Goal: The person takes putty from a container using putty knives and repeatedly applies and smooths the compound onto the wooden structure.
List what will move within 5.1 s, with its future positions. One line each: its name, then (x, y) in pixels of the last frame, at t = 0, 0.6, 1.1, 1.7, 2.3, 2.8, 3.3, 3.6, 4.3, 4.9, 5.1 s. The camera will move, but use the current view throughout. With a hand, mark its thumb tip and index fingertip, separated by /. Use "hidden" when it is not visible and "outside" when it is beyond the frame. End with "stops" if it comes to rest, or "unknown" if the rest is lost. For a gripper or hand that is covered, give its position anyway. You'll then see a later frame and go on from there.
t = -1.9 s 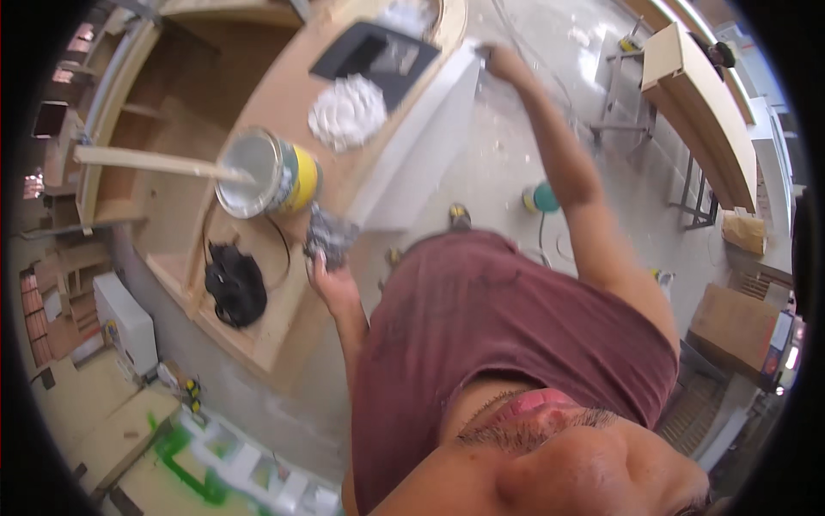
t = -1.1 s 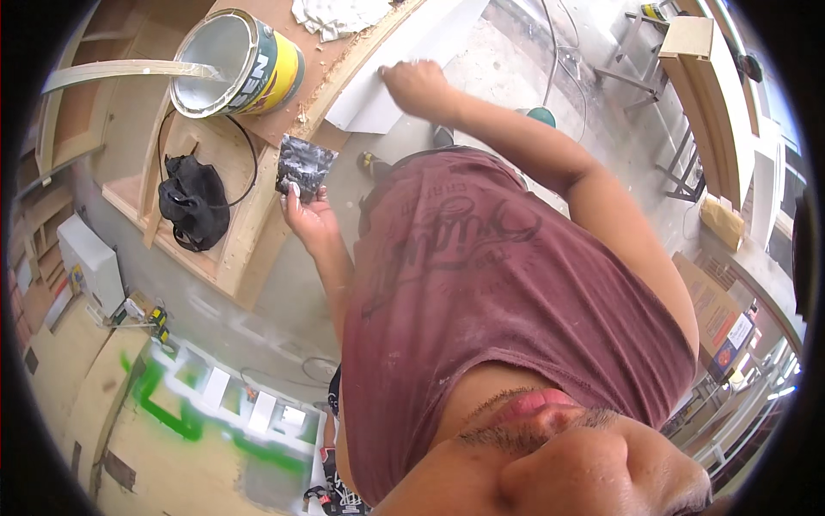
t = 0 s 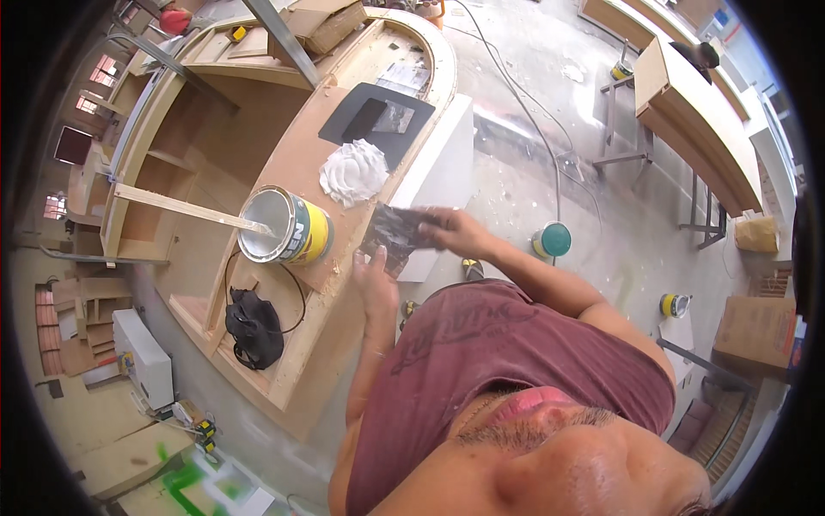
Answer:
dark metal putty blade: (388, 240) (378, 254) (377, 254) (401, 261) (495, 266) (487, 256) (458, 259) (459, 248) (473, 243) (475, 253) (474, 309)
smudged metal putty blade: (415, 228) (392, 235) (398, 248) (429, 268) (521, 250) (535, 255) (498, 253) (497, 250) (507, 256) (512, 287) (568, 284)
left hand: (381, 248)/(372, 239) (374, 255)/(369, 241) (363, 261)/(363, 250) (397, 264)/(383, 238) (491, 267)/(485, 246) (487, 256)/(474, 241) (458, 262)/(451, 249) (456, 246)/(449, 240) (474, 245)/(471, 234) (461, 246)/(466, 237) (465, 300)/(466, 291)
right hand: (425, 222)/(412, 211) (394, 228)/(391, 219) (403, 256)/(395, 232) (447, 269)/(439, 257) (519, 271)/(514, 251) (533, 268)/(525, 256) (494, 277)/(487, 263) (498, 266)/(495, 250) (505, 279)/(508, 254) (515, 293)/(524, 277) (575, 290)/(585, 273)

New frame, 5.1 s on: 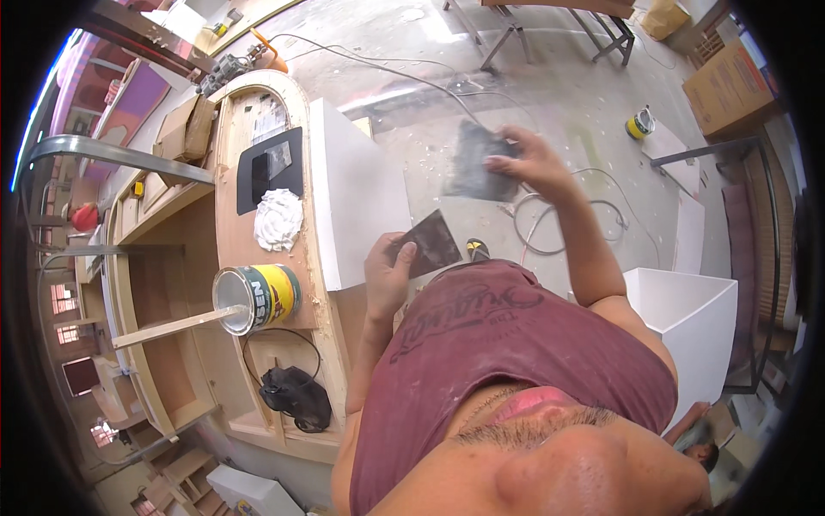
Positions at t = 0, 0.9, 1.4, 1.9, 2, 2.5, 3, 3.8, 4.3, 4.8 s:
dark metal putty blade: (424, 246) (368, 342) (327, 380) (302, 374) (301, 375) (305, 382) (307, 373) (256, 311) (261, 300) (277, 294)
smudged metal putty blade: (482, 164) (369, 175) (220, 299) (266, 275) (269, 270) (261, 277) (251, 279) (225, 284) (255, 272) (269, 241)
left hand: (409, 244)/(406, 237) (342, 351)/(342, 345) (305, 387)/(306, 379) (281, 376)/(283, 366) (279, 376)/(282, 367) (284, 384)/(288, 378) (290, 381)/(291, 377) (249, 326)/(246, 314) (253, 314)/(246, 306) (272, 309)/(259, 303)
right hand: (490, 162)/(492, 144) (385, 167)/(381, 170) (203, 294)/(210, 285) (278, 272)/(278, 269) (285, 269)/(284, 265) (282, 283)/(283, 278) unknown

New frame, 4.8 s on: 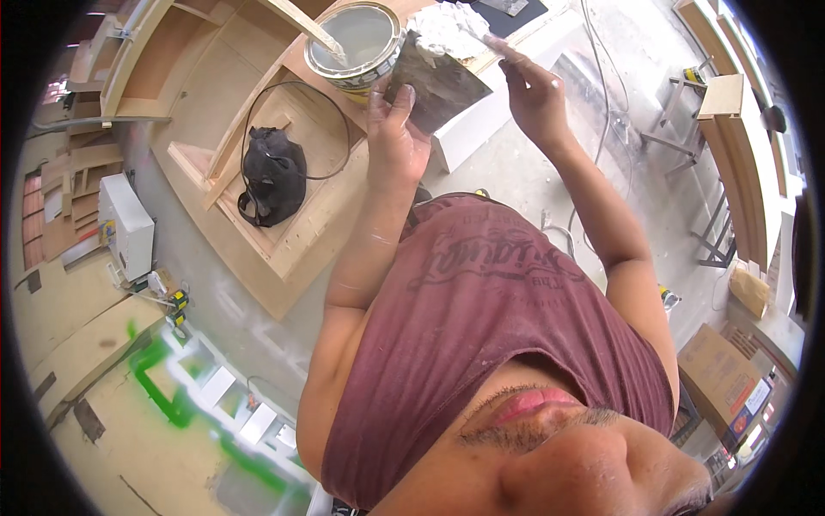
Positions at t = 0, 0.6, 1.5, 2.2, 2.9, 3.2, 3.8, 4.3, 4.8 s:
dark metal putty blade: (436, 83) (461, 103) (419, 150) (389, 170) (385, 170) (402, 185) (443, 190) stops
smudged metal putty blade: (487, 43) (504, 102) (470, 133) (479, 96) (465, 115) (461, 117) (446, 115) (449, 112) (439, 126)
left hand: (413, 87)/(400, 66) (448, 102)/(434, 87) (406, 155)/(408, 145) (364, 171)/(371, 167) (358, 171)/(365, 169) (381, 171)/(387, 162) (438, 168)/(447, 148) stops
right hand: (506, 61)/(504, 34) (525, 118)/(514, 94) (474, 132)/(473, 118) (490, 100)/(475, 84) (473, 127)/(456, 118) (468, 128)/(452, 118) (457, 126)/(452, 118) (462, 122)/(452, 111) (455, 127)/(434, 116)

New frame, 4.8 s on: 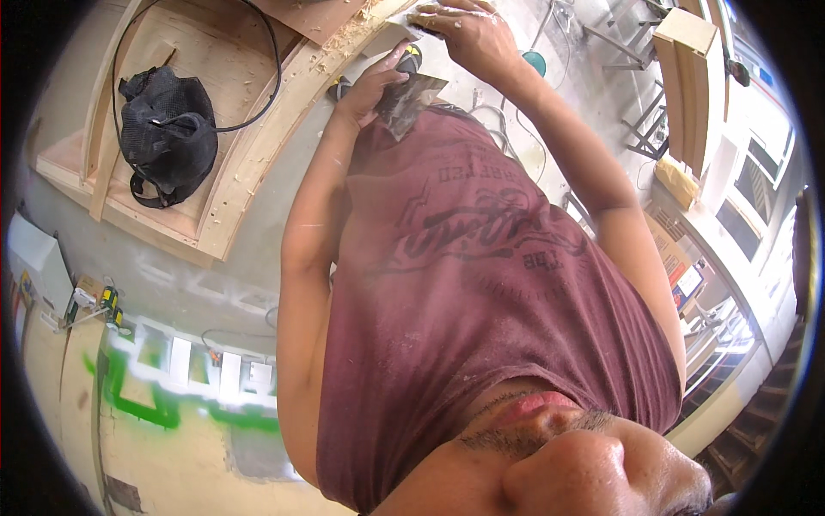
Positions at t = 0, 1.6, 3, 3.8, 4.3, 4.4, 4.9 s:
smudged metal putty blade: (420, 25) (460, 10) (450, 6) outside outside outside (439, 14)
right hand: (445, 28)/(414, 10) (466, 25)/(442, 10) (465, 19)/(448, 5) outside (520, 2)/outside outside (466, 23)/(453, 5)

